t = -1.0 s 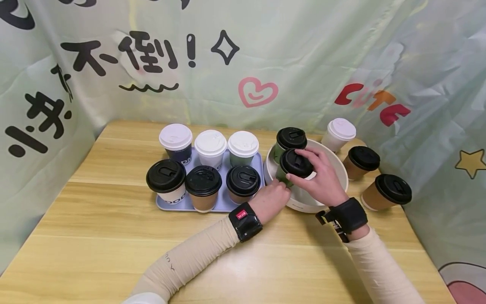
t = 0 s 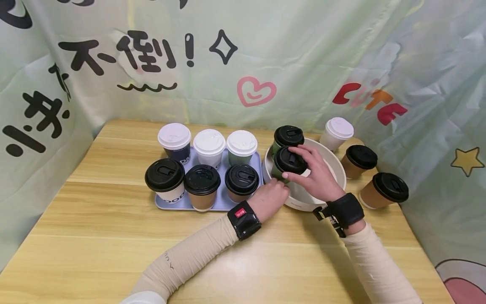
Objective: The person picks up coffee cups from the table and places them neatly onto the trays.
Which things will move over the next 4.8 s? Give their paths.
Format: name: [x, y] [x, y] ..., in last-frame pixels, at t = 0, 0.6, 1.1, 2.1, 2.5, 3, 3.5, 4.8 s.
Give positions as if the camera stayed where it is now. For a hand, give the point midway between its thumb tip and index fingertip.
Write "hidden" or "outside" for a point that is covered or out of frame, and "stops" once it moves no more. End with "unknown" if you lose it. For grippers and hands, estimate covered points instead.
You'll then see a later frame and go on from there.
green cup with black lid: [288, 165] [287, 165] [288, 165] [289, 165] [285, 154] [288, 146] stops
brown cup with black lid: [384, 191] [384, 191] [384, 191] [384, 191] [384, 191] [379, 191] [376, 190] [325, 162]
green cup with black lid: [287, 139] [287, 139] [287, 139] [287, 139] [301, 135] [311, 137] stops
left hand: [287, 193] [287, 193] [288, 190] [305, 207] [288, 200] [278, 185] stops
right hand: [292, 163] [291, 163] [293, 163] [352, 156] [393, 163] [388, 174] [390, 177] [330, 153]

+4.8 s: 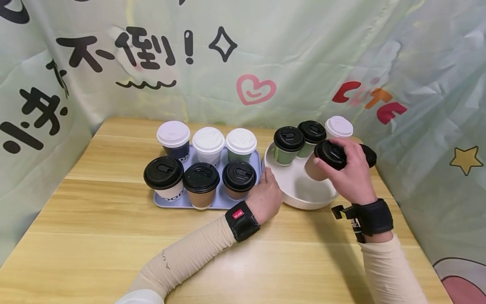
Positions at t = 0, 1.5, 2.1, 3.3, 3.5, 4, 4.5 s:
brown cup with black lid: [325, 160] [303, 168] [293, 169] [288, 171] stops
right hand: [329, 152] [305, 161] [293, 163] [288, 167] [289, 168] [293, 168] [329, 155]

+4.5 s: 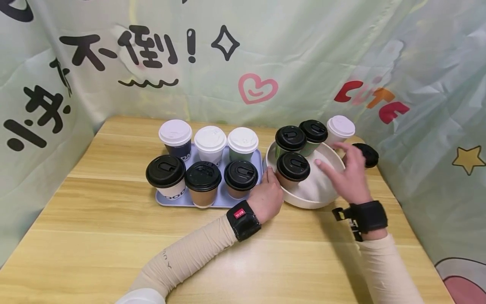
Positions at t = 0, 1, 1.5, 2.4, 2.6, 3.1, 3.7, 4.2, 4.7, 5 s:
brown cup with black lid: [364, 156] [359, 158] [359, 158] [361, 158] [362, 157] [362, 156] [361, 150] [347, 151] [336, 154] [332, 155]
right hand: [331, 154] [371, 150] [367, 150] [370, 150] [372, 149] [371, 148] [369, 143] [354, 145] [343, 148] [338, 149]

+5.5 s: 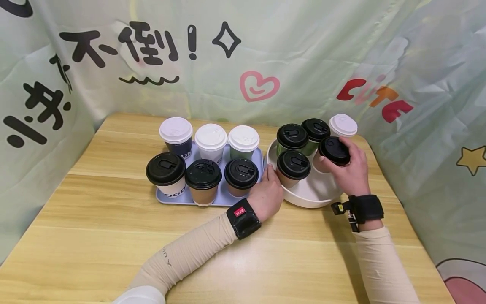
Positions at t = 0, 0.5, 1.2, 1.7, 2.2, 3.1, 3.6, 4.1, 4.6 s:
brown cup with black lid: [331, 155] [330, 155] [328, 155] [328, 155] [326, 157] [323, 160] [322, 160] [327, 158] [327, 158]
right hand: [337, 149] [336, 148] [334, 149] [333, 149] [332, 151] [328, 154] [328, 154] [353, 135] [356, 122]

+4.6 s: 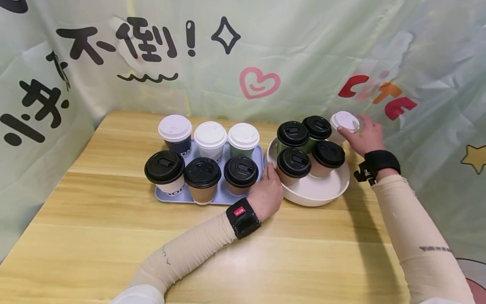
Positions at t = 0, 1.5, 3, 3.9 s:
white cup with white lid: [342, 126] [367, 137] [325, 181] [322, 177]
right hand: [358, 120] [379, 125] [331, 178] [326, 176]

